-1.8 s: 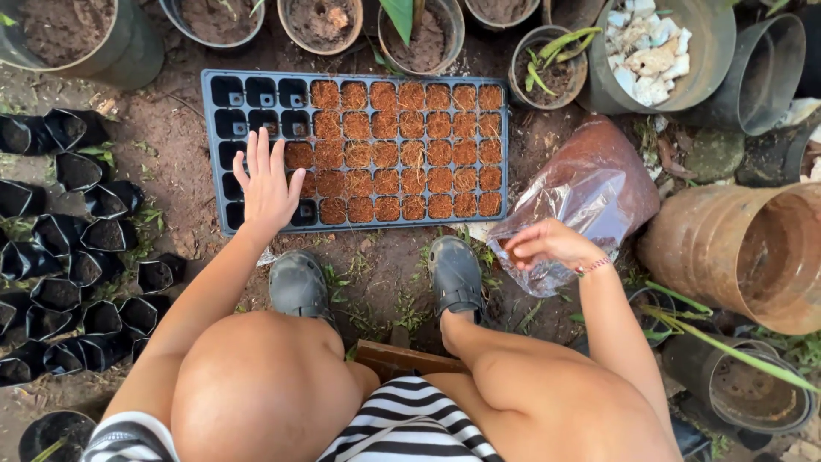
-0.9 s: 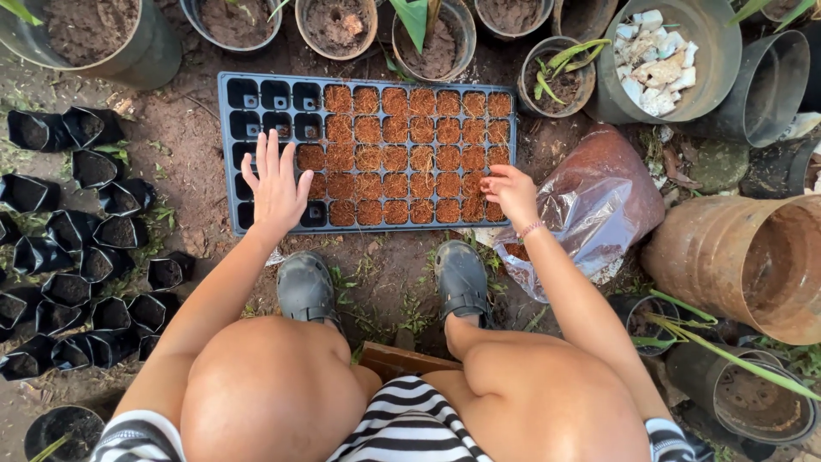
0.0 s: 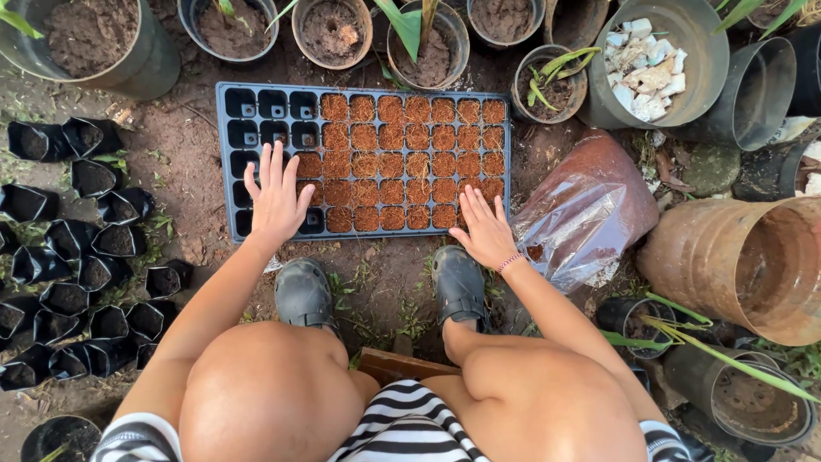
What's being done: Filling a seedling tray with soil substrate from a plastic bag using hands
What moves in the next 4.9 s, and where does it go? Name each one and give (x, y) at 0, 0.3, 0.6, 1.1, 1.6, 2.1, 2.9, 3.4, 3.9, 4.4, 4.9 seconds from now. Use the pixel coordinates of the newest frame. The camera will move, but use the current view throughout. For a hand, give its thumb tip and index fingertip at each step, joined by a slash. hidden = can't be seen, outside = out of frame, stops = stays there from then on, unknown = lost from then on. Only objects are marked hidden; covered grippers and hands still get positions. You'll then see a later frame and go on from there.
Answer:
left hand: (314, 184)/(296, 158) (313, 186)/(295, 161) (311, 185)/(293, 161) (312, 185)/(293, 160) (309, 187)/(291, 163) (316, 189)/(299, 165) (319, 194)/(299, 166) (324, 194)/(307, 164) (393, 212)/(403, 182) (469, 254)/(482, 219) (479, 248)/(492, 208)
right hand: (448, 227)/(459, 195) (453, 222)/(466, 194) (457, 221)/(467, 196) (452, 219)/(461, 185) (451, 231)/(463, 193) (449, 214)/(461, 172) (513, 249)/(514, 258) (495, 244)/(520, 226) (500, 261)/(530, 247) (512, 264)/(524, 262) (516, 264)/(518, 264)

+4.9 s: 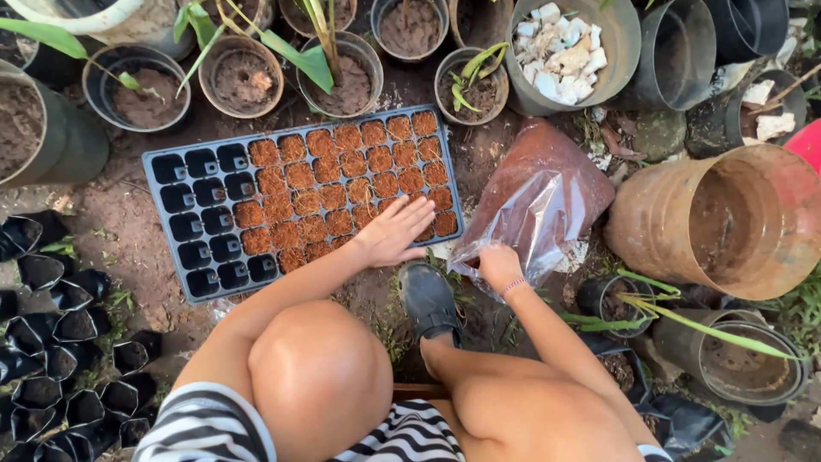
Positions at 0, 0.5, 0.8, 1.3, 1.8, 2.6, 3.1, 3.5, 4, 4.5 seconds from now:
handful of brown soil substrate: hidden hidden (492, 248) (511, 248) (494, 231) (258, 208) (258, 206) (254, 209) (223, 208) (234, 208)
left hand: (429, 256)/(436, 213) (373, 235)/(365, 198) (346, 238)/(336, 205) (242, 245)/(221, 221) (185, 253)/(172, 245) (191, 244)/(179, 237) (176, 235)/(169, 228) (205, 236)/(205, 224) (243, 246)/(225, 221) (266, 242)/(239, 213)
right hand: (483, 261)/(486, 261) (480, 235)/(483, 233) (492, 240)/(496, 235) (514, 241)/(516, 237) (496, 227)/(492, 219) (249, 206)/(248, 196) (259, 207)/(256, 194) (259, 205)/(254, 197) (204, 183)/(228, 168) (213, 181)/(225, 168)

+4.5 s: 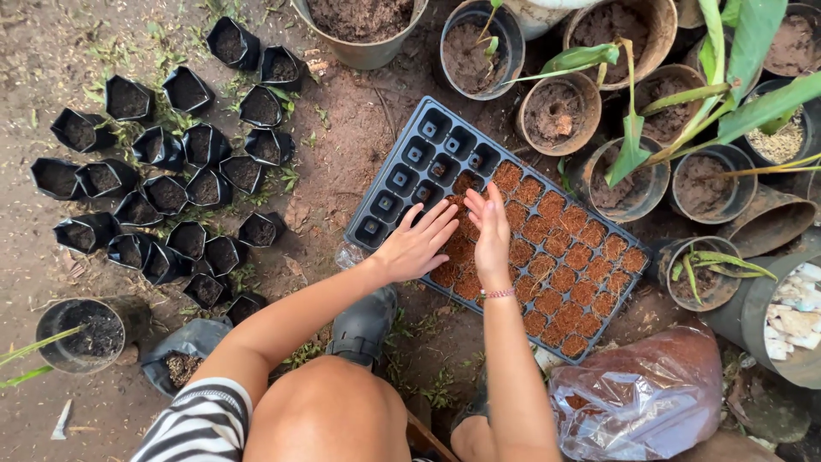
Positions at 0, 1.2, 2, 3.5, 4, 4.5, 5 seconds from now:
clear plastic bag of brown soil substrate: (638, 394) (642, 391) (646, 391) (635, 377) (648, 384) (634, 380) (635, 382)
left hand: (449, 256)/(458, 220) (565, 382)/(573, 342) (503, 386)/(505, 347) (484, 384)/(481, 344) (488, 399)/(463, 369) (492, 399)/(471, 365) (488, 379)/(478, 346)
right hand: (491, 202)/(489, 184) (616, 426)/(611, 417) (610, 379)/(665, 388) (602, 371)/(650, 371) (625, 375)/(685, 380) (577, 368)/(592, 365) (589, 372)/(625, 372)

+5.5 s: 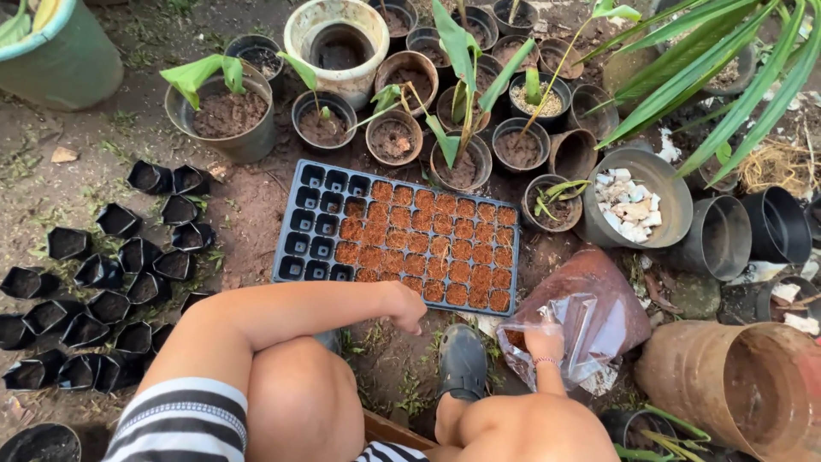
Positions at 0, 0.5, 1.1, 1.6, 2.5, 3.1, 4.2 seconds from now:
right hand: (522, 323)/(538, 322) (536, 317)/(546, 317) (532, 310)/(540, 312) (532, 313)/(542, 312) (518, 318)/(530, 316) (527, 310)/(535, 318) (523, 338)/(523, 336)

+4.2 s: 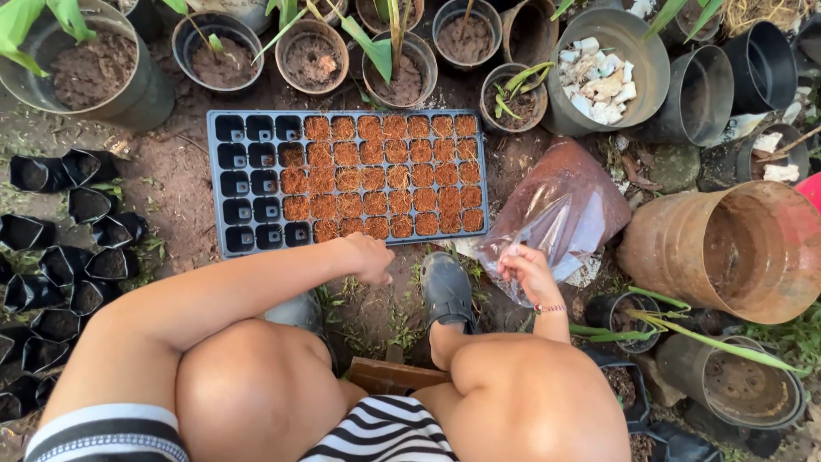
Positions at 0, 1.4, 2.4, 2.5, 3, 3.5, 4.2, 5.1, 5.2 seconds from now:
clear plastic bag of brown soil substrate: (557, 216) (569, 214) (565, 212) (566, 212) (568, 216) (571, 216) (570, 217) (513, 203) (513, 203)
clump of brown soil substrate: hidden hidden hidden hidden (499, 252) (501, 250) (541, 237) (319, 150) (314, 153)
left hand: (392, 282)/(385, 260) (503, 263)/(498, 260) (470, 264)/(473, 259) (471, 271)/(472, 267) (476, 269)/(477, 262) (470, 271)/(475, 262) (497, 237)/(492, 249) (239, 132)/(260, 134) (243, 145)/(259, 145)
right hand: (503, 258)/(503, 256) (550, 264)/(550, 256) (492, 258)/(517, 249) (494, 259)/(514, 249) (503, 241)/(507, 240) (504, 246)/(515, 242) (540, 233)/(540, 223) (311, 147)/(314, 138) (304, 150)/(310, 142)

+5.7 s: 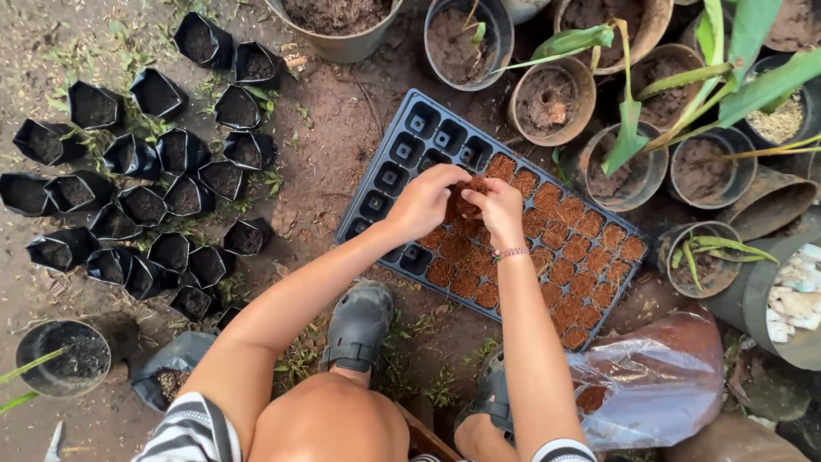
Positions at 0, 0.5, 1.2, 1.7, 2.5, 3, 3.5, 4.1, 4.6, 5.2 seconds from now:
left hand: (444, 188)/(472, 177) (446, 195)/(468, 177) (458, 229)/(465, 201) (467, 225)/(465, 188) (423, 221)/(445, 206) (437, 233)/(444, 218) (438, 230)/(444, 218) (459, 234)/(475, 195) (461, 268)/(475, 227) (458, 325)/(491, 296)
right hand: (462, 190)/(472, 182) (468, 198)/(478, 177) (518, 200)/(491, 178) (481, 223)/(495, 195) (432, 236)/(445, 205) (442, 215)/(460, 172) (446, 208)/(457, 173) (533, 255)/(533, 221) (645, 392)/(641, 360) (578, 384)/(583, 365)

